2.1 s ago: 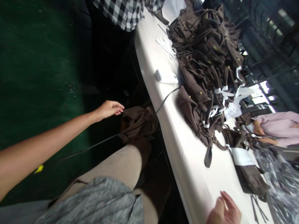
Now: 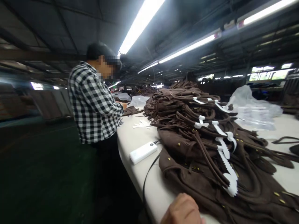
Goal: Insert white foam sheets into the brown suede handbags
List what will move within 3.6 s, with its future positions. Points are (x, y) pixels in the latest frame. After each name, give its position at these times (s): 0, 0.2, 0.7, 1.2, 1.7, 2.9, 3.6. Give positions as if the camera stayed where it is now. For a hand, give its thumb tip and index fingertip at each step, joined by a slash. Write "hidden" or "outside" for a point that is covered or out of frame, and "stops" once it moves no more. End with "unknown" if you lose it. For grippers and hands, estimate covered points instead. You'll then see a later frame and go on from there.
left hand: (201, 216)/outside outside unknown

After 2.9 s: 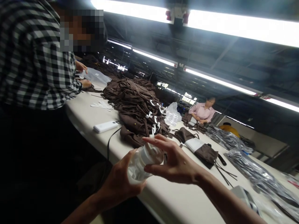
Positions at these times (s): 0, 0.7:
right hand: (146, 172)/(141, 142) (140, 167)/(148, 130)

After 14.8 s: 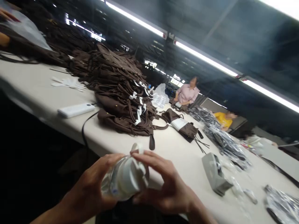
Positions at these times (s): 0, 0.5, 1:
clear water bottle with white lid: (123, 178) (126, 187) (113, 204)
right hand: (136, 204)/(134, 157) (111, 205)/(131, 174) (110, 218)/(126, 182)

